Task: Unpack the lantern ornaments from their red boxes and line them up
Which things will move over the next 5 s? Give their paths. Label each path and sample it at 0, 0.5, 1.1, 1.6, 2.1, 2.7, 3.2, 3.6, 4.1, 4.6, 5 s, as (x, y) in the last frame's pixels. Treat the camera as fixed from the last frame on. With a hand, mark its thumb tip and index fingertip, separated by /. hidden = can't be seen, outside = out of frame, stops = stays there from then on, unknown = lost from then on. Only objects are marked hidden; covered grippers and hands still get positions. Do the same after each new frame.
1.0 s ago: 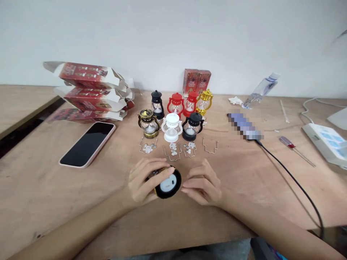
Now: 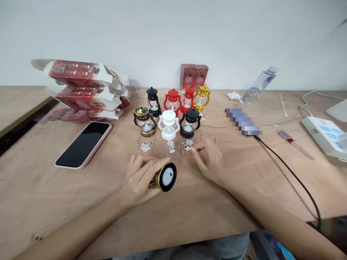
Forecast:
bronze lantern ornament: (159, 175) (159, 176) (160, 176) (162, 180) (162, 181) (163, 181) (164, 182) (164, 184) (166, 184) (166, 187) (163, 179)
left hand: (163, 174)/(168, 160) (163, 174)/(168, 161) (163, 175)/(169, 162) (168, 179)/(174, 165) (169, 182)/(176, 169) (171, 181)/(176, 167) (170, 181)/(176, 167) (169, 183)/(176, 168) (171, 185)/(177, 171) (172, 189)/(178, 176) (166, 176)/(173, 164)
right hand: (195, 151)/(195, 154) (210, 136)/(210, 138) (202, 141)/(201, 141) (177, 178)/(175, 179) (177, 182)/(174, 183) (177, 180)/(176, 182) (179, 180)/(176, 183) (180, 183)/(176, 186) (180, 185)/(177, 187) (179, 194)/(178, 190) (178, 198)/(177, 194)

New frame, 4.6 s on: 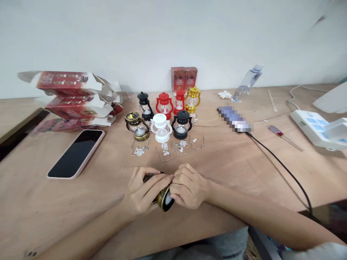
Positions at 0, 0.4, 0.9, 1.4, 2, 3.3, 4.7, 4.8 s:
bronze lantern ornament: (159, 190) (155, 183) (151, 178) (149, 178) (152, 178) (155, 182) (154, 178) (154, 178)
small white battery cover: hidden (169, 194) (165, 204) (174, 177) (193, 140) stops
left hand: (166, 192)/(171, 178) (160, 179)/(164, 167) (155, 173)/(157, 161) (155, 173)/(157, 160) (157, 175)/(161, 163) (163, 181)/(166, 168) (158, 177)/(164, 164) (158, 177)/(163, 165)
right hand: (172, 196)/(171, 192) (171, 200)/(170, 196) (165, 206)/(170, 200) (172, 181)/(173, 178) (178, 163)/(179, 164) (169, 183)/(168, 185) (179, 168)/(175, 171) (186, 150)/(185, 154)

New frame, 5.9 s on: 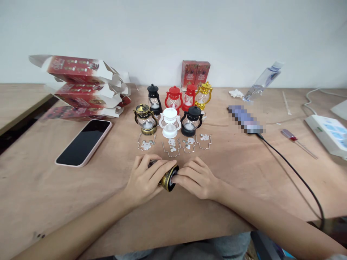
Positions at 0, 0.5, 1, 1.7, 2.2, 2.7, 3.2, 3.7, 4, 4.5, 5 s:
bronze lantern ornament: (163, 175) (164, 175) (160, 169) (160, 169) (163, 173) (162, 178) (162, 183) (186, 186) (227, 115) (210, 119) (210, 119)
left hand: (168, 173)/(174, 162) (169, 173)/(176, 162) (161, 167)/(167, 155) (161, 167)/(168, 155) (168, 172)/(174, 161) (165, 175)/(172, 163) (171, 185)/(182, 186) (185, 216)/(196, 224) (176, 188)/(185, 187) (176, 188)/(179, 188) (173, 187)/(177, 189)
right hand: (181, 179)/(173, 179) (179, 181)/(174, 178) (188, 166)/(186, 170) (188, 159)/(187, 161) (181, 183)/(174, 180) (205, 139)/(204, 140) (202, 145)/(195, 142) (192, 183)/(182, 160) (229, 115)/(236, 99) (216, 106)/(214, 99) (194, 72)/(193, 57)

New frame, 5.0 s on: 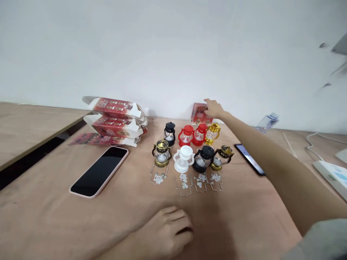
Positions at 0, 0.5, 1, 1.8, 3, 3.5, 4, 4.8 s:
red lantern box: (199, 113) (199, 113) (207, 191) (180, 190) (180, 182) (151, 151) (156, 160) (168, 183)
white lantern ornament: hidden hidden hidden hidden (230, 175) (255, 189) (255, 194) (315, 220)
left hand: (188, 236)/(191, 239) (186, 235)/(189, 239) (185, 222)/(171, 184) (170, 189)/(173, 182) (179, 202)/(167, 167) (158, 168)/(135, 126) unknown
right hand: (206, 113)/(205, 102) (194, 119)/(200, 105) (228, 194)/(224, 173) (232, 187)/(228, 174) (226, 184)/(223, 187) (278, 173)/(277, 175) (259, 175)/(259, 178) (213, 226)/(213, 196)

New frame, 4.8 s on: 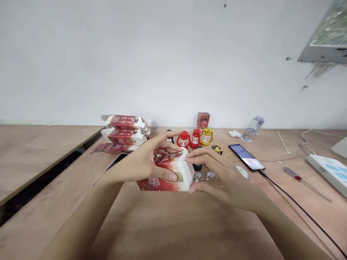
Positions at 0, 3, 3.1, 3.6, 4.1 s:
red lantern box: (165, 171) (116, 160) stops
white lantern ornament: (241, 172) (236, 185) (232, 190) (214, 211) (192, 193)
right hand: (190, 187)/(188, 168) (232, 194)/(231, 184) unknown

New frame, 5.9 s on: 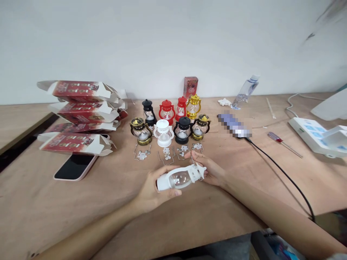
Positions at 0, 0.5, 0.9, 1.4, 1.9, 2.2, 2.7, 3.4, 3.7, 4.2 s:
white lantern ornament: (181, 178) (179, 174) (173, 167) (173, 166) (173, 167) (173, 166) (176, 180) (162, 178) (163, 179) (157, 179)
bent wire lantern handle: (193, 157) (195, 157) (195, 160) (222, 133) (215, 136) (215, 137) (215, 139) (218, 139) stops
left hand: (182, 192)/(181, 171) (181, 187)/(177, 171) (178, 178)/(172, 165) (176, 178)/(165, 165) (176, 178)/(166, 166) (175, 177)/(166, 165) (175, 186)/(169, 169) (166, 190)/(170, 186) (166, 190)/(173, 182) (166, 185)/(178, 181)
right hand: (191, 152)/(186, 159) (197, 149)/(191, 158) (197, 148)/(189, 154) (226, 124)/(221, 132) (219, 140)/(210, 133) (224, 144)/(215, 144) (221, 144)/(211, 139) (171, 206)/(170, 201) (178, 193)/(178, 192) (179, 191)/(179, 187)

